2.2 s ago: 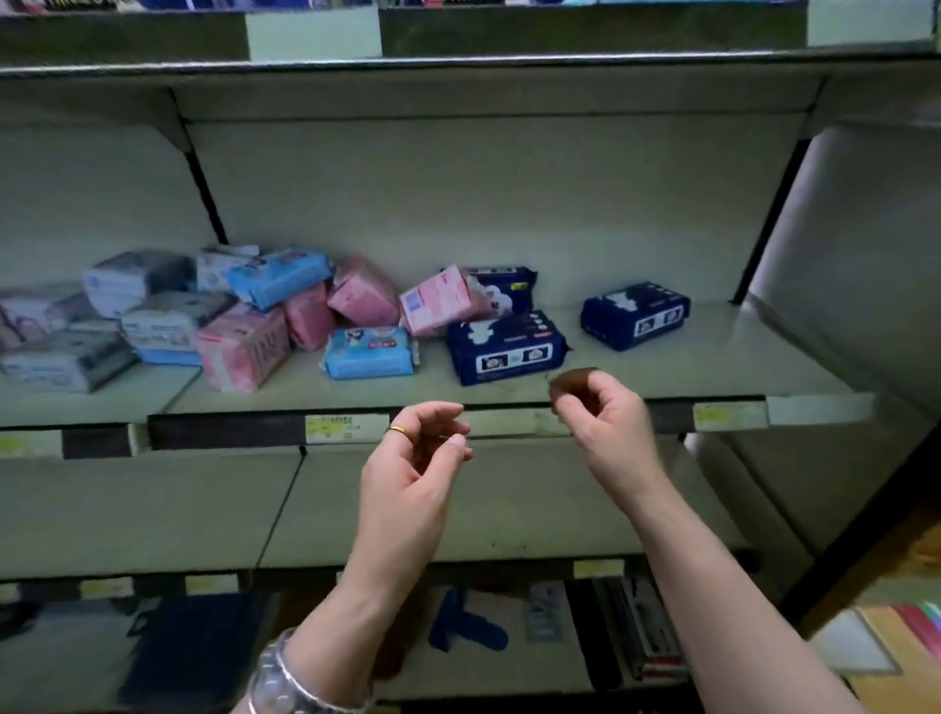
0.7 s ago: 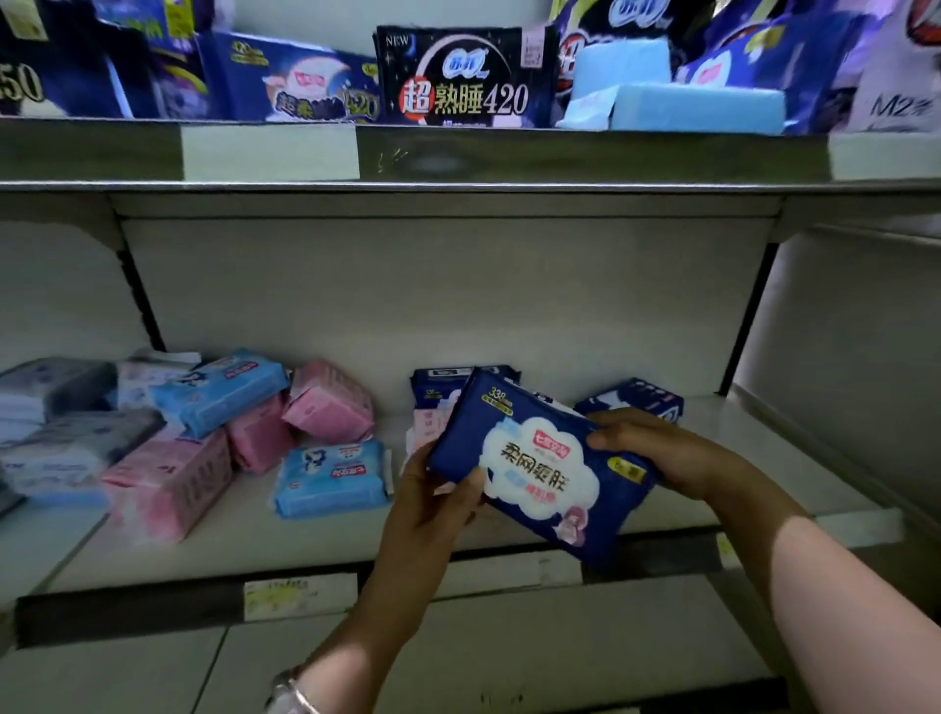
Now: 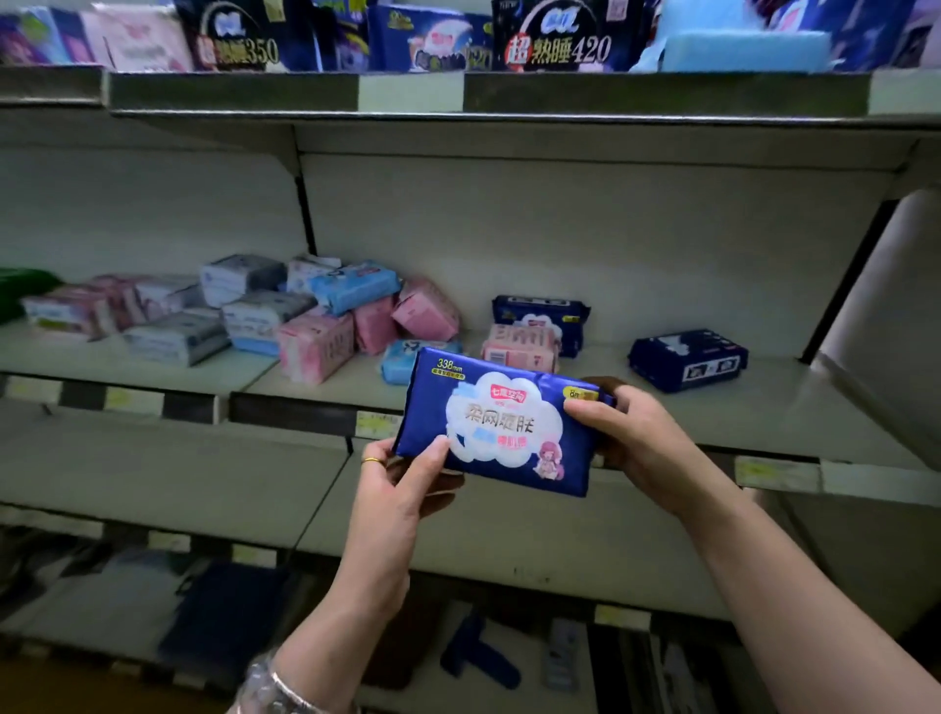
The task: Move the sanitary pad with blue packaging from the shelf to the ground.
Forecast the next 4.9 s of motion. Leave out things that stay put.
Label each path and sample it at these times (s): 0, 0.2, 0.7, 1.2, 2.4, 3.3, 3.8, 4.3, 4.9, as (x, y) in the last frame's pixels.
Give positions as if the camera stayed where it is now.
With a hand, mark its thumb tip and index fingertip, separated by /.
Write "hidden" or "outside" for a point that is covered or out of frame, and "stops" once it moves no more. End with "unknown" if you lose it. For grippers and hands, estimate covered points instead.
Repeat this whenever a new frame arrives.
navy sanitary pad pack with cloud logo: (500, 421) (447, 455) outside (320, 652) (390, 682) outside outside stops
left hand: (442, 445)/(426, 436) (353, 494)/(355, 477) outside/(67, 694) (253, 681)/(248, 630) (355, 699)/(355, 686) outside outside outside outside
right hand: (562, 410)/(556, 395) (506, 441)/(507, 416) outside/(277, 602) (380, 661)/(413, 586) (411, 713)/(432, 660) outside outside stops

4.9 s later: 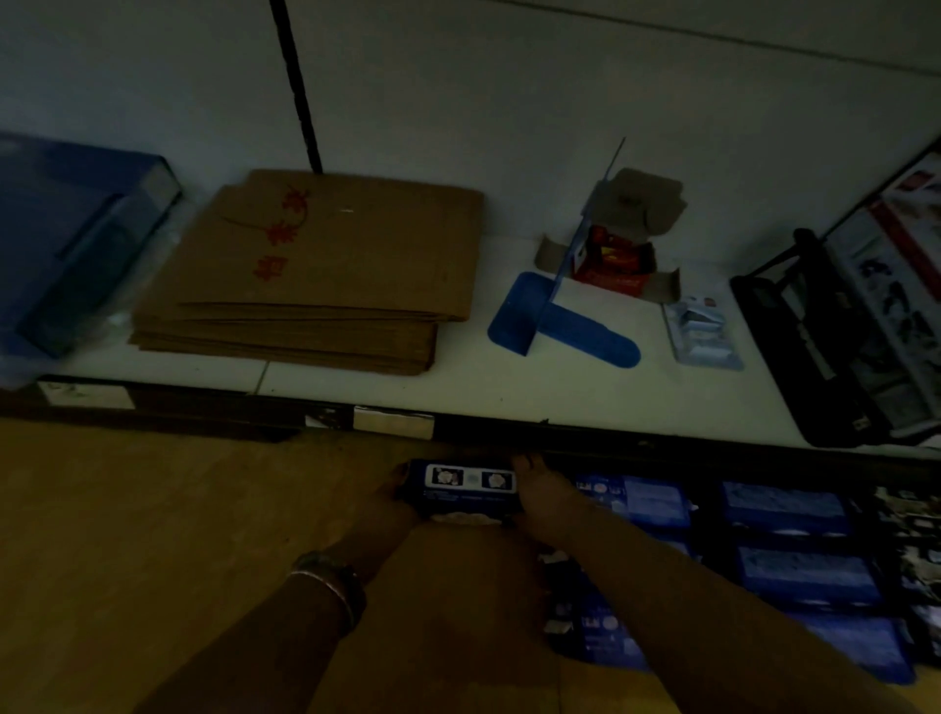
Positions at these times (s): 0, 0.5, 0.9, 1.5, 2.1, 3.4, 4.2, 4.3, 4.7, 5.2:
left hand: (424, 504)/(417, 469) (437, 487)/(430, 450) (455, 500)/(451, 435) unknown
right hand: (504, 515)/(505, 452) (517, 460)/(516, 447) (658, 380)/(644, 372) unknown

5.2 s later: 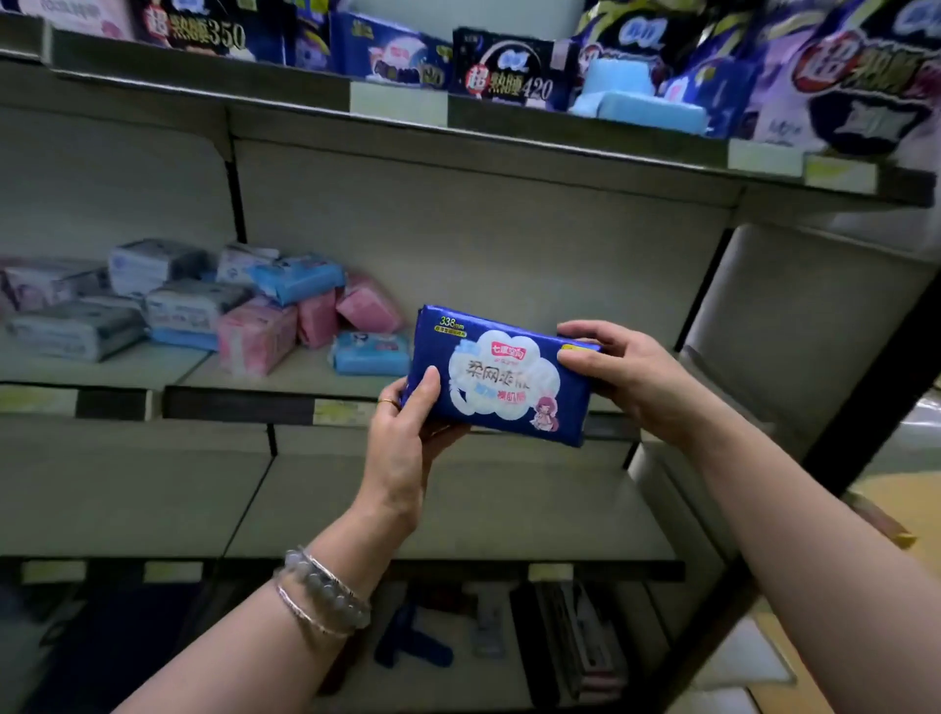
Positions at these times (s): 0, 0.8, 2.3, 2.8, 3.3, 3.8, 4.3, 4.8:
navy sanitary pad pack with cloud logo: (503, 375) (352, 598) outside outside outside outside outside outside
left hand: (435, 372)/(438, 370) (304, 624)/(301, 572) outside outside outside outside outside outside
right hand: (559, 359)/(554, 335) (404, 588)/(422, 549) outside outside outside outside outside (483, 686)/(474, 683)

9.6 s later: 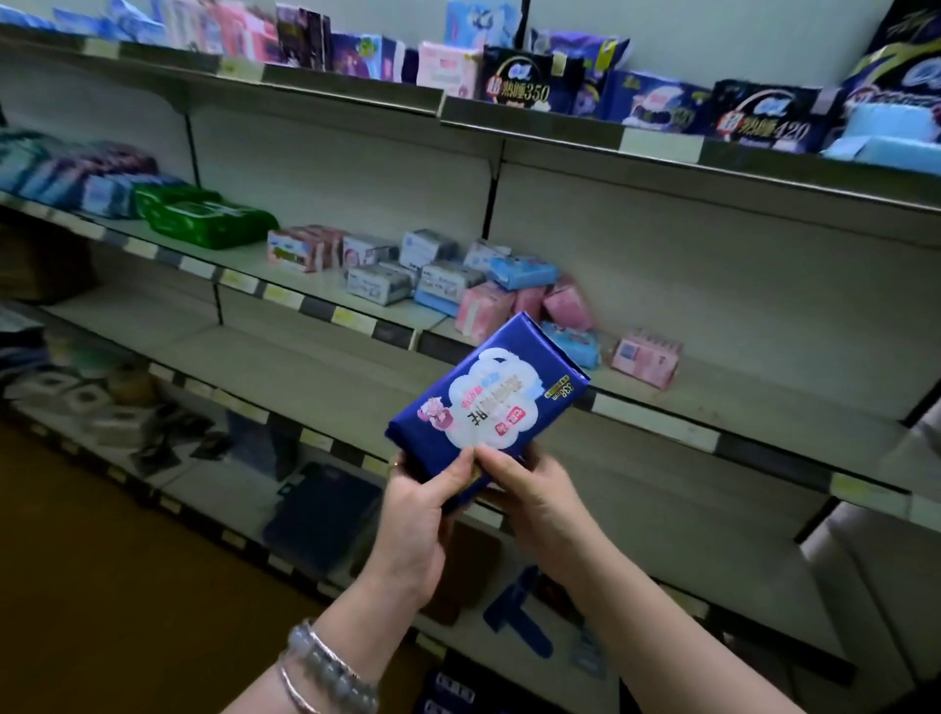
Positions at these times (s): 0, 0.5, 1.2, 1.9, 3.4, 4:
navy sanitary pad pack with cloud logo: (488, 405) (455, 411) (468, 431) (461, 543) outside outside
left hand: (477, 456)/(459, 422) (424, 372)/(395, 345) (441, 417)/(437, 409) (437, 545)/(438, 530) outside outside
right hand: (479, 453)/(479, 423) (475, 435)/(464, 397) (497, 438)/(504, 440) (485, 565)/(502, 538) outside outside

